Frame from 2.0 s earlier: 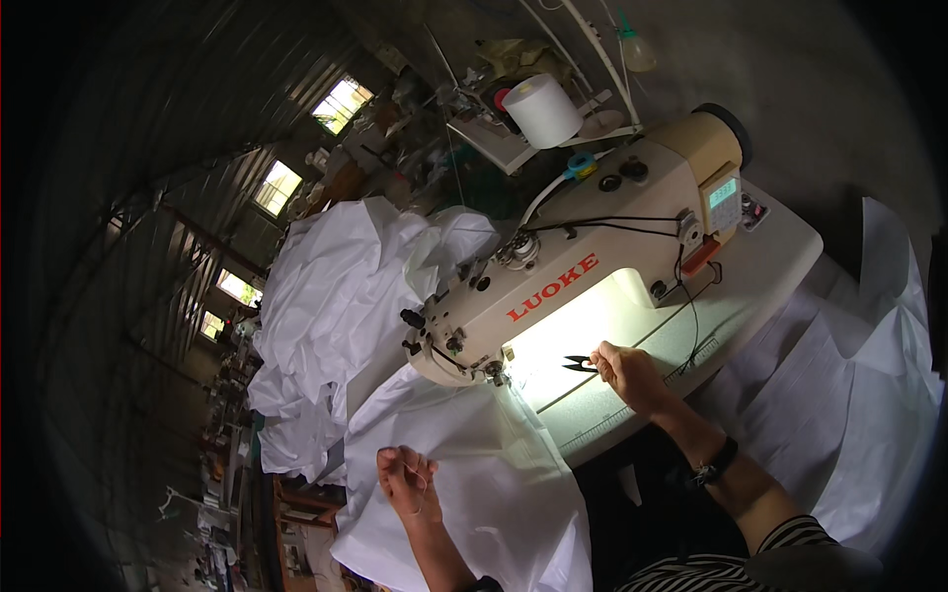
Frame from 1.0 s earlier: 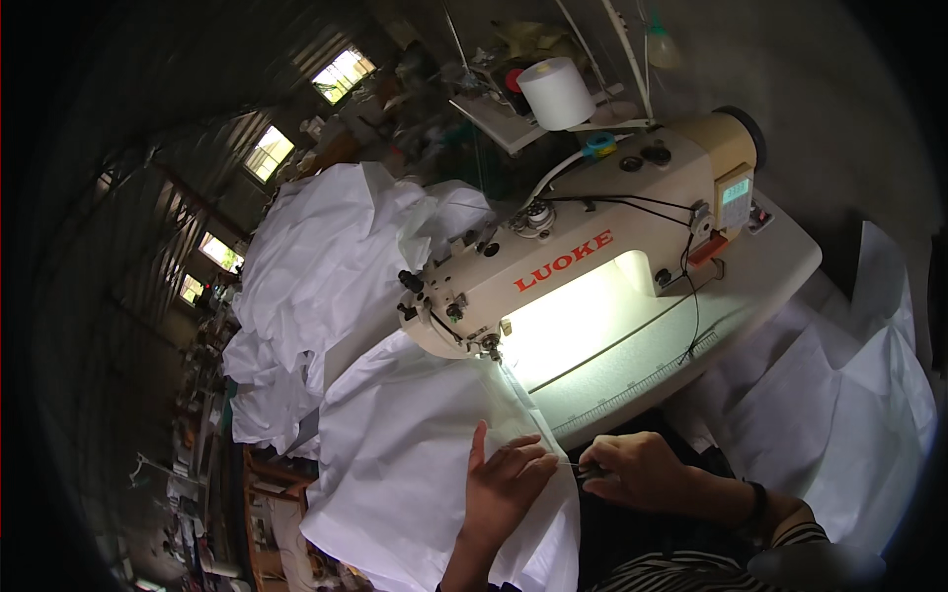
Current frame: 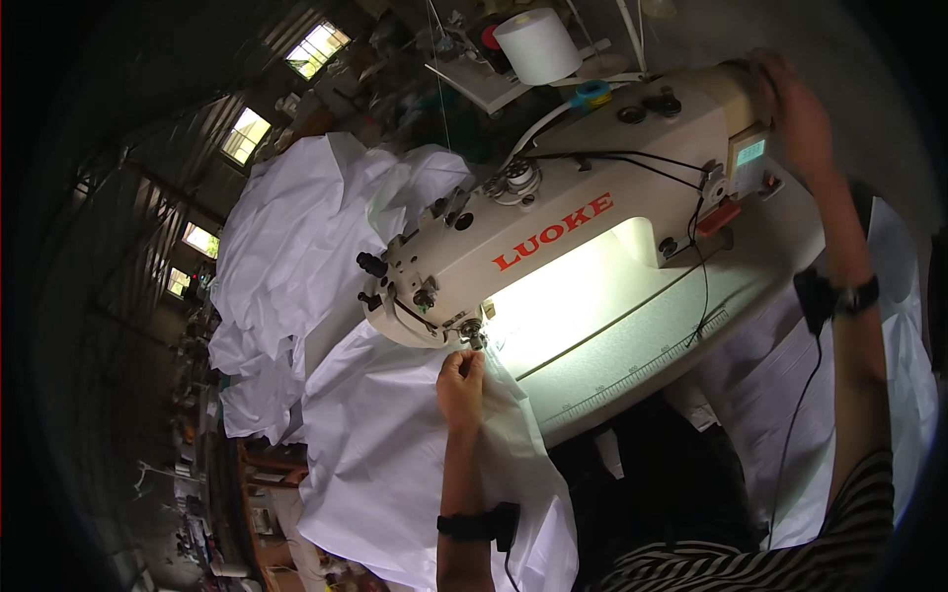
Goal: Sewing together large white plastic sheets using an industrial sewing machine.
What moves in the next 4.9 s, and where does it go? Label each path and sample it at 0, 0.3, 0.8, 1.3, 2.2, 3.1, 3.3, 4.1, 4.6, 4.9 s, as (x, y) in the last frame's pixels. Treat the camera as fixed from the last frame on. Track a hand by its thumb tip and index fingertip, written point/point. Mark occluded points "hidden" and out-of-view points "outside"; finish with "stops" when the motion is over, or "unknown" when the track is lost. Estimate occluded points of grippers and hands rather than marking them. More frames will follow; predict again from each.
white sewing thread: (474, 352) (470, 354) (456, 362) (455, 362) (468, 347) (485, 332) stops
left hand: (478, 355)/(475, 358) (477, 356)/(474, 360) (462, 354)/(462, 374) (461, 354)/(462, 371) (469, 349)/(465, 347) (477, 341)/(474, 341) stops
right hand: (761, 75)/(756, 54) (747, 61)/(743, 45) (713, 29)/(722, 32) (715, 33)/(724, 35) (592, 352)/(588, 325) (496, 334)/(499, 329) (503, 335)/(508, 329) (497, 327)/(504, 322) (486, 333)/(496, 329) (489, 321)/(493, 319)

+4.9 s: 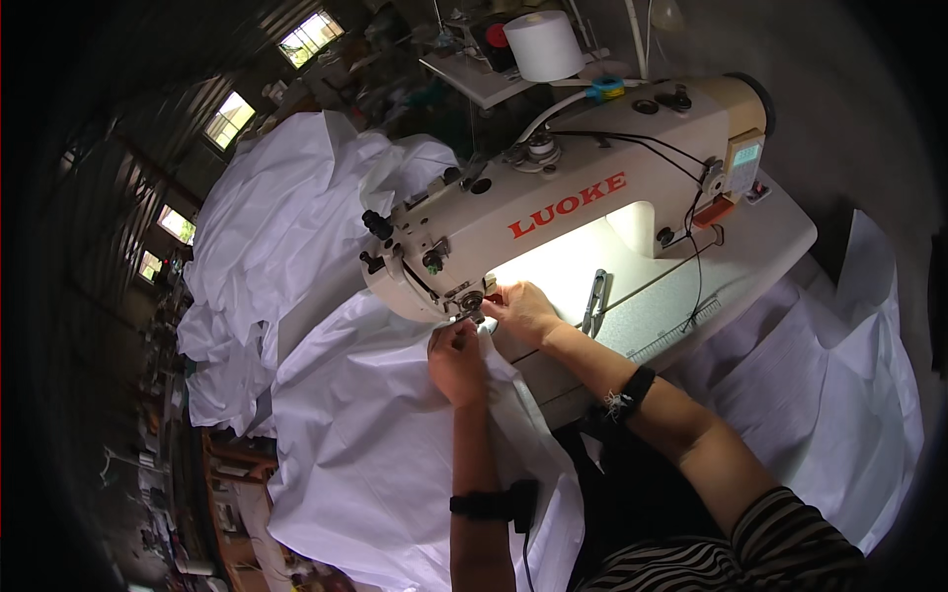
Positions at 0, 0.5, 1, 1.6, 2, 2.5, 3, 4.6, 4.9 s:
white sewing thread: (477, 315) (471, 319) (472, 318) (472, 319) (473, 319) (473, 317) (474, 318) (501, 348) (498, 352)
left hand: (470, 330)/(466, 326) (461, 325)/(458, 329) (463, 324)/(460, 330) (465, 327)/(461, 330) (463, 327)/(459, 328) (465, 328)/(461, 329) (467, 327)/(461, 327) (489, 366)/(491, 350) (483, 369)/(482, 360)
right hand: (480, 305)/(483, 305) (486, 322)/(493, 317) (480, 323)/(482, 312) (482, 320)/(485, 314) (479, 320)/(480, 314) (479, 319)/(480, 312) (480, 322)/(481, 314) (512, 356)/(516, 354) (521, 354)/(520, 351)

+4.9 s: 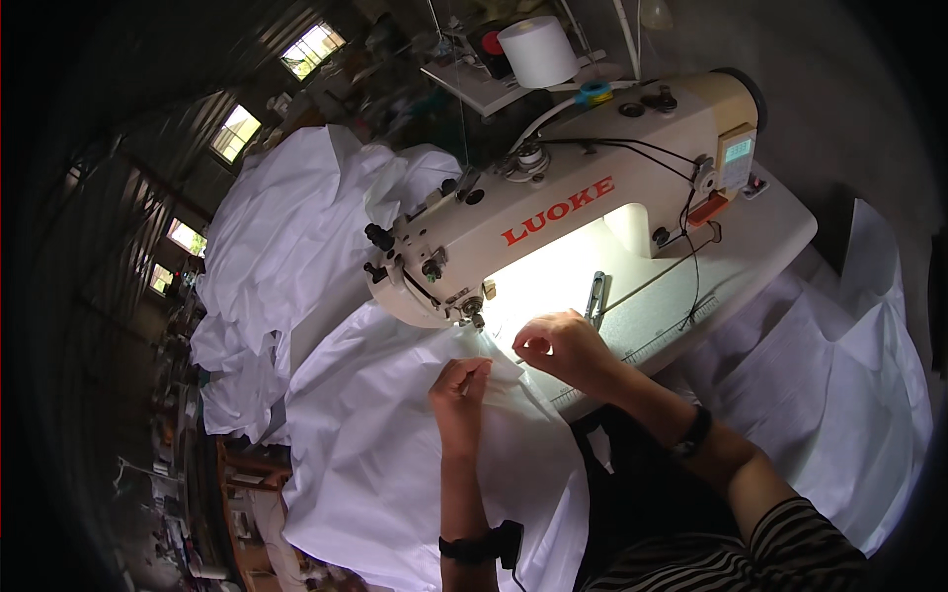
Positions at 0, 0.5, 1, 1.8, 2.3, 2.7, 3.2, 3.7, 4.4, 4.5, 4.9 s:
white sewing thread: (501, 355) (491, 354) (498, 359) (465, 339) (453, 348) (451, 349) (452, 351) (476, 332) (544, 308) (552, 307) (560, 334)
left hand: (487, 372)/(486, 364) (446, 357)/(485, 347) (496, 368)/(497, 362) (466, 342)/(464, 341) (465, 342)/(459, 342) (466, 338)/(459, 341) (465, 339)/(457, 342) (469, 340)/(463, 339) (579, 454)/(554, 415) (559, 453)/(549, 419) (522, 453)/(528, 428)
right hand: (522, 356)/(522, 354) (506, 382)/(502, 362) (506, 361)/(516, 354) (744, 43)/(740, 21) (742, 131)/(739, 108) (558, 301)/(546, 289) (533, 314)/(528, 303) (487, 328)/(489, 313) (566, 328)/(574, 324) (584, 322)/(592, 319) (596, 362)/(603, 358)

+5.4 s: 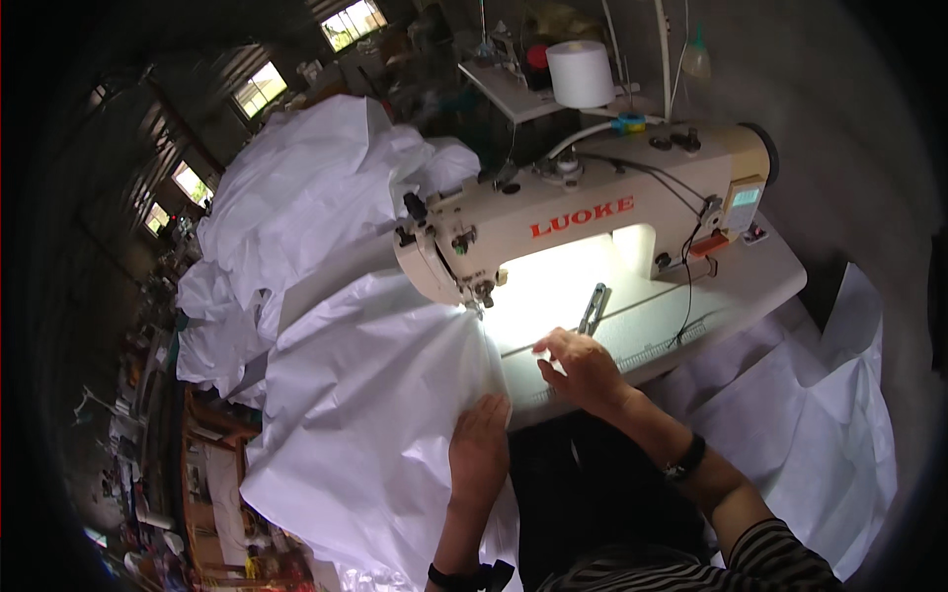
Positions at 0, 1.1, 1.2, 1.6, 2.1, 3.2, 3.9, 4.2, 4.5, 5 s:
large white plastic sheet: (385, 419) (408, 448) (408, 447) (411, 437) (395, 436) (401, 435) (393, 439) (392, 434) (395, 436) (385, 430)
left hand: (497, 431)/(509, 407) (591, 554)/(588, 545) (594, 553)/(589, 544) (491, 528)/(480, 524) (379, 572)/(368, 571) (523, 514)/(488, 479) (517, 553)/(515, 549) (543, 555)/(536, 549) (570, 548)/(564, 548) (545, 508)/(540, 513)
right hand: (547, 364)/(548, 358) (571, 475)/(563, 433) (577, 474)/(566, 435) (575, 476)/(561, 438) (537, 483)/(524, 442) (535, 531)/(529, 516) (548, 583)/(553, 569) (554, 577)/(551, 563) (529, 429)/(526, 389) (521, 416)/(514, 376)

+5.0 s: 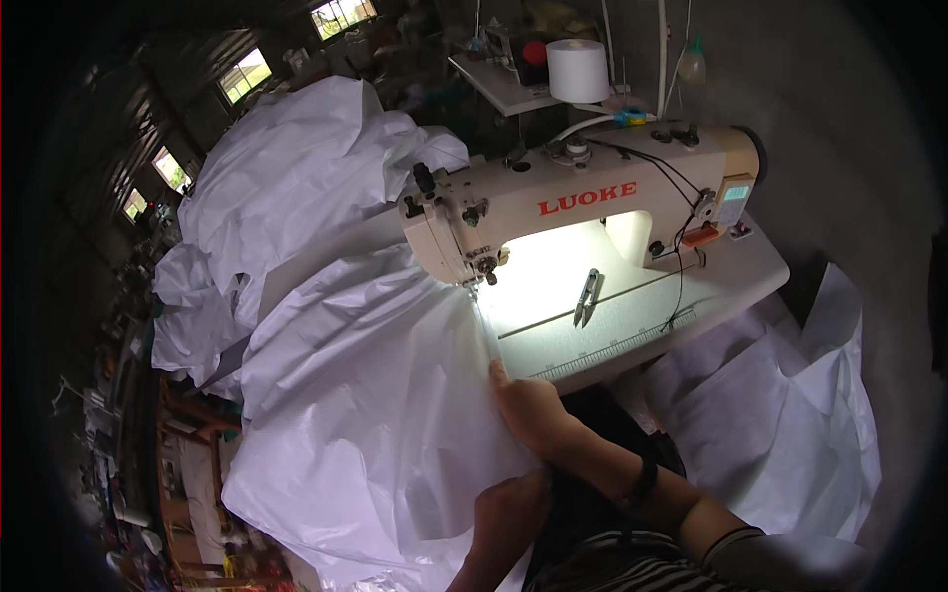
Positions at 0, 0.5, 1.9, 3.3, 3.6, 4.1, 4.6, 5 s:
large white plastic sheet: (378, 414) (390, 416) (357, 396) (347, 401) (349, 398) (350, 396) (349, 401) (351, 393)
left hand: (544, 493)/(539, 498) (484, 490)/(478, 484) (378, 397)/(373, 406) (441, 424)/(431, 401) (455, 352)/(441, 324) (446, 342)/(434, 316) (469, 351)/(478, 329) (463, 369)/(485, 341)
right hand: (514, 400)/(507, 360) (543, 471)/(538, 427) (501, 365)/(491, 332) (494, 347)/(492, 327) (493, 345)/(487, 325) (488, 344)/(483, 327) (504, 281)/(505, 284) (504, 274)/(504, 279)

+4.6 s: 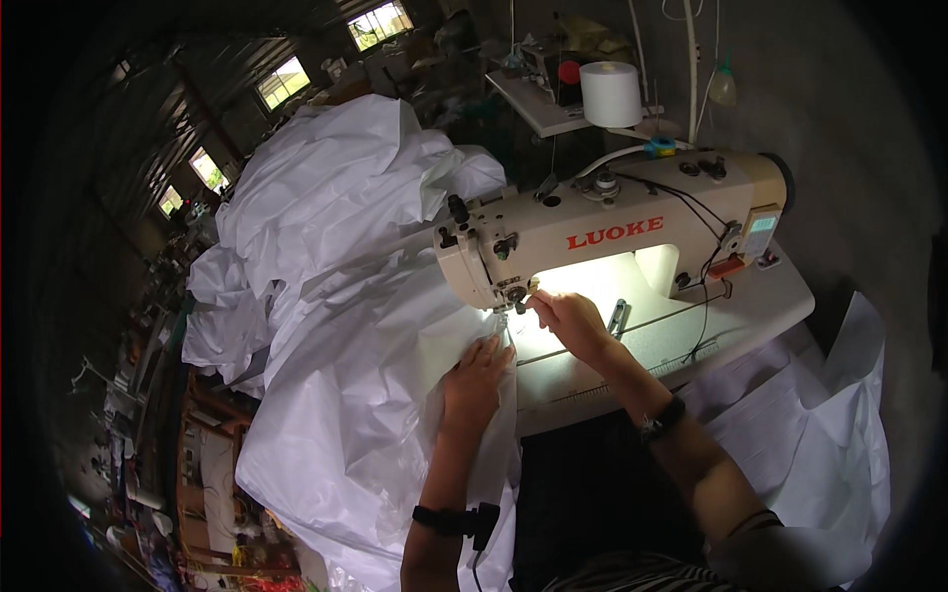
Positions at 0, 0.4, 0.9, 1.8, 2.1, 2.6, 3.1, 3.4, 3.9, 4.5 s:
large white plastic sheet: (378, 411) (380, 404) (384, 402) (387, 421) (362, 424) (352, 383) (335, 418) (369, 439) (378, 444) (377, 462)
left hand: (497, 371)/(507, 351) (490, 388)/(512, 363) (493, 389)/(513, 368) (466, 558)/(430, 532) (407, 549)/(397, 546) (403, 505)/(400, 495) (466, 558)/(464, 548) (361, 574)/(363, 561) (268, 553)/(279, 544) outside/(324, 590)
right hand: (534, 307)/(535, 309) (534, 300)/(534, 304) (532, 299)/(532, 308) (515, 501)/(503, 493) (438, 429)/(433, 419) (462, 396)/(458, 386) (404, 517)/(382, 497) (505, 557)/(500, 556) (627, 489)/(637, 487) (565, 517)/(536, 488)

